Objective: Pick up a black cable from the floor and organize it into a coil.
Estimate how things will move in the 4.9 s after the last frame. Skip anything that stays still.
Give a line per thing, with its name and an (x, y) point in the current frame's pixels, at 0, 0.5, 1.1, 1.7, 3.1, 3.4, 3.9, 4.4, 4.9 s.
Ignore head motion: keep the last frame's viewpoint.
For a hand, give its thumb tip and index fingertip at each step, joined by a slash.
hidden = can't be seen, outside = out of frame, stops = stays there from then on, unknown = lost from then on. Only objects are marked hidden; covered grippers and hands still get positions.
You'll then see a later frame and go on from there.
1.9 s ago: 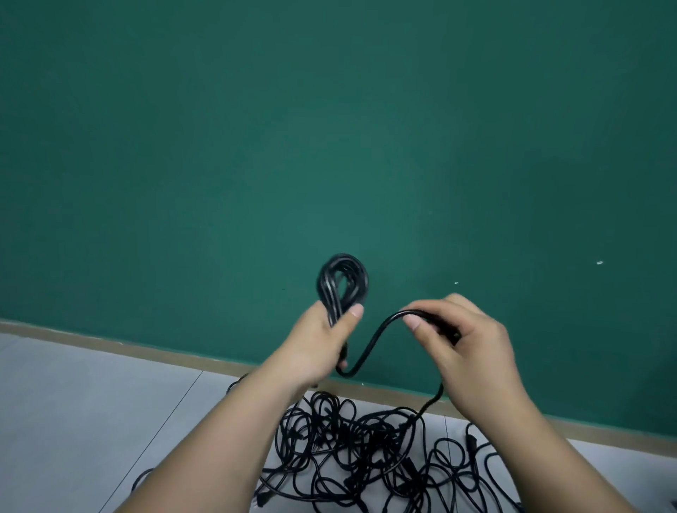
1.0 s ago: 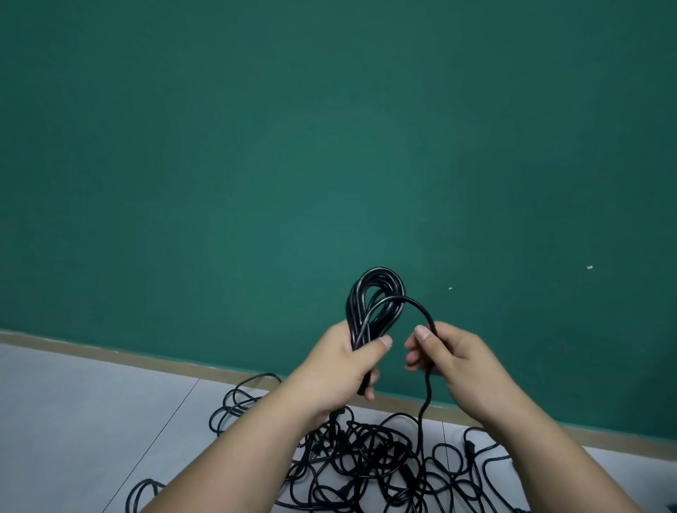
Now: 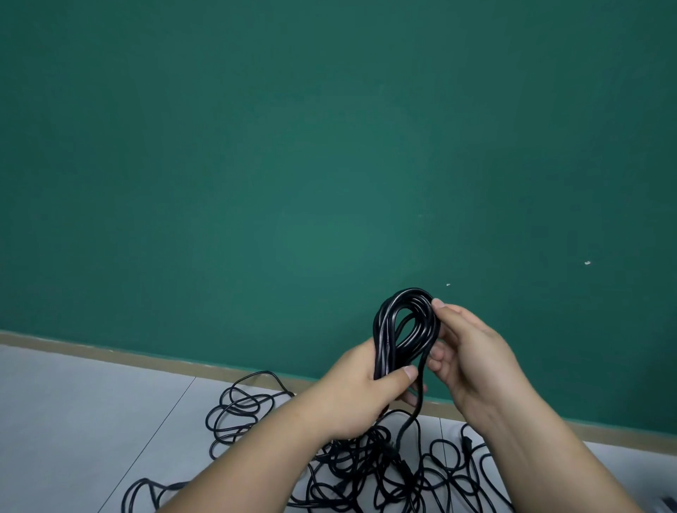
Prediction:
black power cable: (396, 347) (392, 348) (402, 347) (305, 287) (386, 350) (365, 322) (368, 322) (369, 320) (397, 364)
left hand: (411, 364)/(415, 356) (424, 369)/(415, 372) (423, 353)/(423, 371) (331, 286)/(330, 295) (408, 365)/(392, 375) (382, 327)/(376, 345) (388, 339)/(392, 346) (388, 334)/(393, 343) (412, 385)/(404, 388)
right hand: (430, 304)/(425, 309) (432, 301)/(414, 304) (432, 298)/(416, 318) (361, 368)/(347, 401) (416, 312)/(414, 308) (414, 331)/(396, 334) (408, 322)/(399, 319) (403, 318)/(401, 319) (422, 303)/(401, 305)

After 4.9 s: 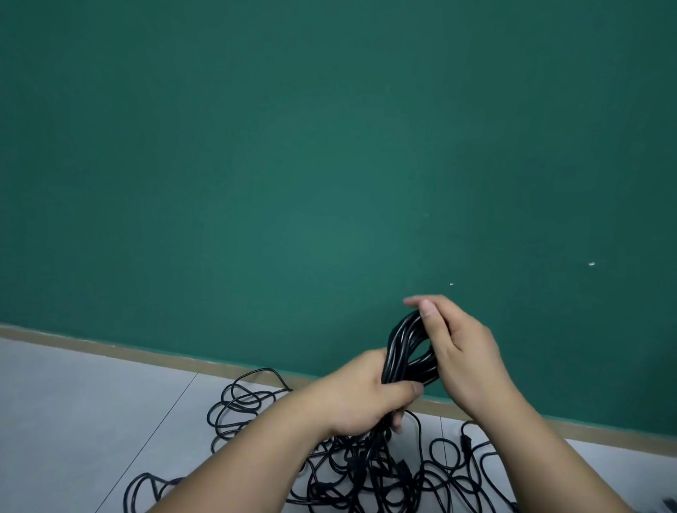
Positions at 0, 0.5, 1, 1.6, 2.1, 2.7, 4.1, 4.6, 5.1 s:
black power cable: (402, 363) (393, 337) (316, 279) (291, 275) (278, 277) (377, 330) (313, 289) (336, 281) (296, 280)
left hand: (416, 384)/(408, 386) (412, 352)/(413, 351) (341, 285)/(335, 296) (315, 274)/(311, 283) (301, 273)/(295, 277) (409, 346)/(401, 328) (342, 298)/(329, 290) (363, 299)/(354, 292) (324, 290)/(319, 285)
right hand: (427, 302)/(406, 303) (439, 299)/(413, 305) (373, 362)/(380, 369) (372, 341)/(374, 344) (384, 374)/(386, 387) (402, 346)/(398, 346) (392, 372)/(400, 374) (376, 344)/(381, 339) (419, 299)/(409, 301)

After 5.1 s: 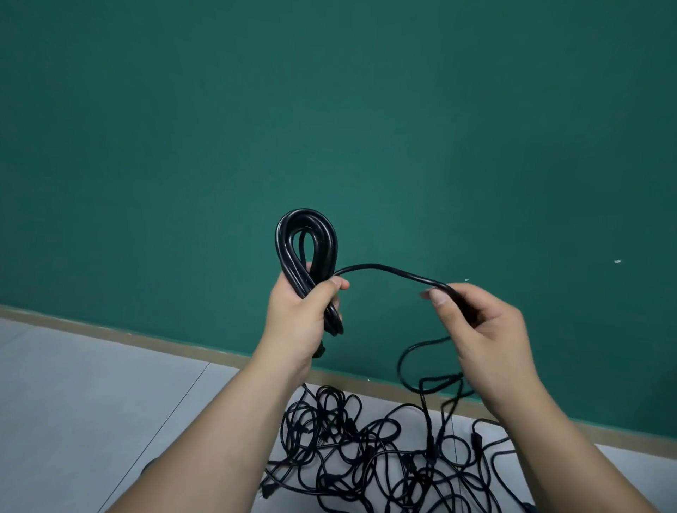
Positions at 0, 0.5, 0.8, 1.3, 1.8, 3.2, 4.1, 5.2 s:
black power cable: (310, 272) (364, 301) (393, 320) (415, 333) (421, 348) (266, 271) (394, 322) (404, 330)
left hand: (338, 282)/(334, 278) (392, 318)/(379, 311) (413, 336)/(423, 312) (451, 350)/(438, 343) (425, 377)/(432, 366) (295, 256)/(294, 266) (420, 326)/(410, 348) (446, 356)/(439, 338)
right hand: (437, 293)/(426, 295) (433, 299)/(423, 306) (413, 309)/(420, 298) (440, 294)/(437, 283) (422, 303)/(434, 271) (392, 392)/(395, 417) (467, 295)/(436, 298) (419, 309)/(423, 292)

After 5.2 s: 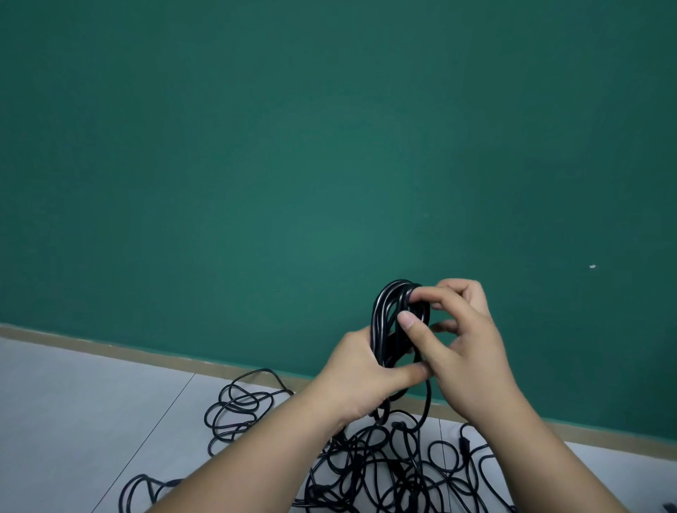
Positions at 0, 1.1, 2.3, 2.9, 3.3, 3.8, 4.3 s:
black power cable: (389, 338) (355, 307) (403, 344) (400, 356) (402, 348) (321, 293) (230, 284)
left hand: (430, 364)/(424, 346) (390, 301)/(391, 326) (426, 359)/(432, 354) (416, 381)/(406, 381) (419, 368)/(410, 353) (346, 296)/(342, 307) (257, 277)/(256, 288)
right hand: (403, 318)/(406, 301) (377, 342)/(371, 332) (400, 320)/(425, 273) (398, 324)/(399, 299) (413, 308)/(417, 316) (391, 352)/(370, 392) (414, 328)/(403, 343)

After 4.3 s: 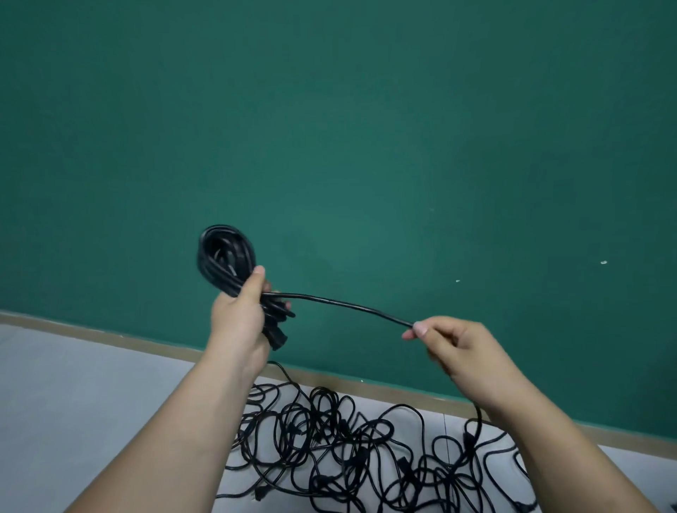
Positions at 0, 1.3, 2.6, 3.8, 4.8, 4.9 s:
black power cable: (237, 275) (372, 310) (402, 337) (423, 361) (417, 372) (413, 369)
left hand: (263, 269)/(262, 280) (394, 314)/(397, 321) (432, 359)/(420, 358) (441, 387)/(434, 383) (441, 402)/(435, 404) (435, 392)/(425, 396)
right hand: (419, 322)/(407, 336) (436, 294)/(431, 329) (430, 298)/(431, 297) (443, 297)/(426, 301) (425, 319)/(416, 306) (418, 319)/(413, 301)

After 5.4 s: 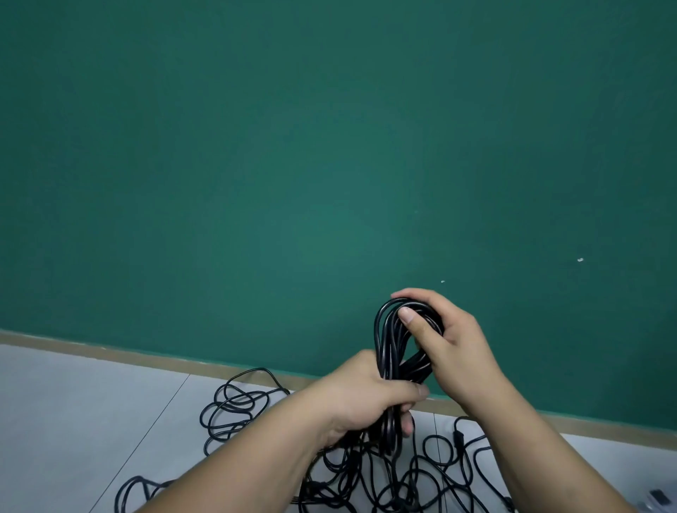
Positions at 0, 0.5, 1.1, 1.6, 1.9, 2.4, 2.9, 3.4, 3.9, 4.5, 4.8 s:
black power cable: (397, 365) (296, 290) (245, 285) (330, 317) (366, 336) (384, 346) (378, 336) (343, 323) (402, 416) (346, 338) (315, 333)
left hand: (419, 392)/(406, 400) (331, 285)/(326, 293) (272, 265)/(276, 279) (361, 323)/(350, 331) (401, 351)/(393, 348) (417, 369)/(412, 360) (403, 361)/(400, 356) (374, 343)/(360, 352) (372, 430)/(373, 416) (370, 371)/(351, 337) (325, 359)/(315, 333)
right hand: (404, 311)/(395, 301) (364, 372)/(358, 409) (382, 353)/(415, 378) (428, 306)/(418, 295) (429, 297)/(417, 288) (448, 294)/(435, 280) (441, 293)/(430, 279) (427, 300)/(426, 294) (387, 352)/(378, 340) (367, 364)/(369, 371) (349, 373)/(365, 385)

